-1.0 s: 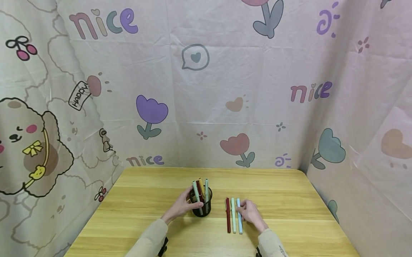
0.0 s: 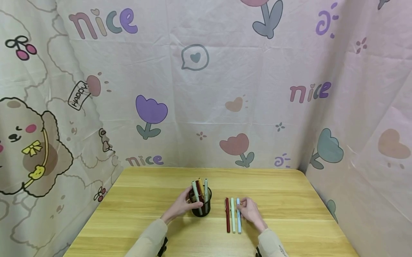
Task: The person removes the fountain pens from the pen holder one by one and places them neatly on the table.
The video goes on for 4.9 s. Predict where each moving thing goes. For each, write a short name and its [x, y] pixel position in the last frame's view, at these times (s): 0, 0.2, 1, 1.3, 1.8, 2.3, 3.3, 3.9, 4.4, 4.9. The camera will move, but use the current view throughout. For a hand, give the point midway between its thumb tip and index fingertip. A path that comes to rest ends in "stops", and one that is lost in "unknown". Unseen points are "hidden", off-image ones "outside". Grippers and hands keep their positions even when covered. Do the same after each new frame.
pale green fountain pen: [206, 193] [206, 193] [206, 192] [206, 193] [207, 193] [208, 194] [211, 192] [218, 187] [225, 187] [232, 188]
right hand: [234, 206] [229, 199] [201, 185] [200, 185] [201, 185] [203, 189] [210, 184] [220, 181] [228, 182] [232, 188]

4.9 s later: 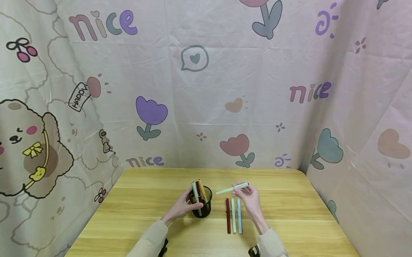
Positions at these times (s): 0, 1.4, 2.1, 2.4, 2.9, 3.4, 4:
pale green fountain pen: [232, 188] [248, 206] [246, 211] [247, 213] [247, 215] stops
right hand: [232, 189] [246, 196] [245, 204] [245, 205] [243, 208] stops

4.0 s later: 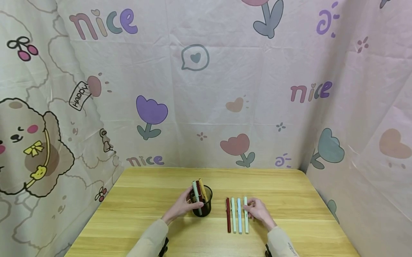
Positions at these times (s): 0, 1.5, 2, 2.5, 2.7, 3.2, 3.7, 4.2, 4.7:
right hand: [242, 209] [241, 210] [242, 209] [240, 203] [231, 195] [203, 185] [197, 186] [197, 187] [201, 187]

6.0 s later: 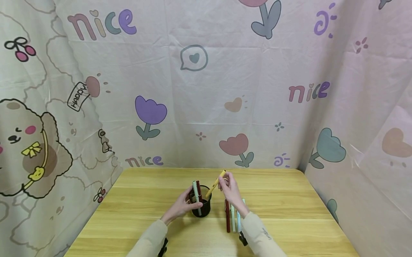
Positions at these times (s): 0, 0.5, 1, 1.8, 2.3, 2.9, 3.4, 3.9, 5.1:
yellow fountain pen: [215, 184] [223, 181] [230, 184] [241, 188] [251, 195] [255, 200] [257, 206] [256, 209] [253, 215]
right hand: [215, 178] [223, 176] [230, 179] [240, 180] [250, 185] [253, 195] [253, 199] [253, 204] [248, 211]

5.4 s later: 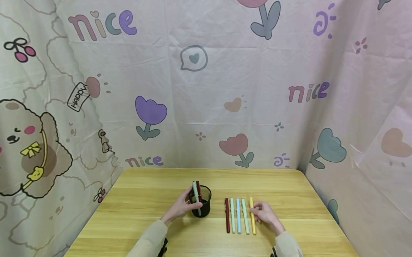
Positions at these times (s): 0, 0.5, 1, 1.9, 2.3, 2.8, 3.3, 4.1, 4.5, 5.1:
yellow fountain pen: [252, 216] [252, 215] [252, 215] [251, 216] [251, 216] [251, 216] [251, 217] [253, 206] stops
right hand: [248, 213] [247, 213] [247, 213] [247, 213] [247, 213] [247, 213] [247, 213] [228, 194] [209, 191] [203, 191]

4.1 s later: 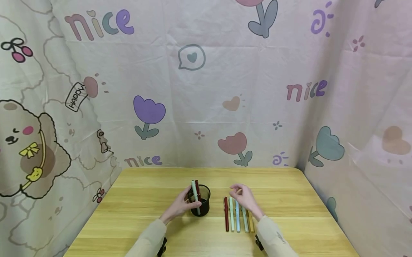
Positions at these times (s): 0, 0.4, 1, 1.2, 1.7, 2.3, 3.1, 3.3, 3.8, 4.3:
dark red fountain pen: [198, 191] [198, 191] [198, 191] [198, 191] [199, 192] [203, 192] [210, 191] [212, 190] [220, 186] [230, 187]
right hand: [226, 193] [208, 190] [202, 190] [198, 187] [195, 187] [197, 189] [207, 187] [210, 186] [222, 182] [232, 183]

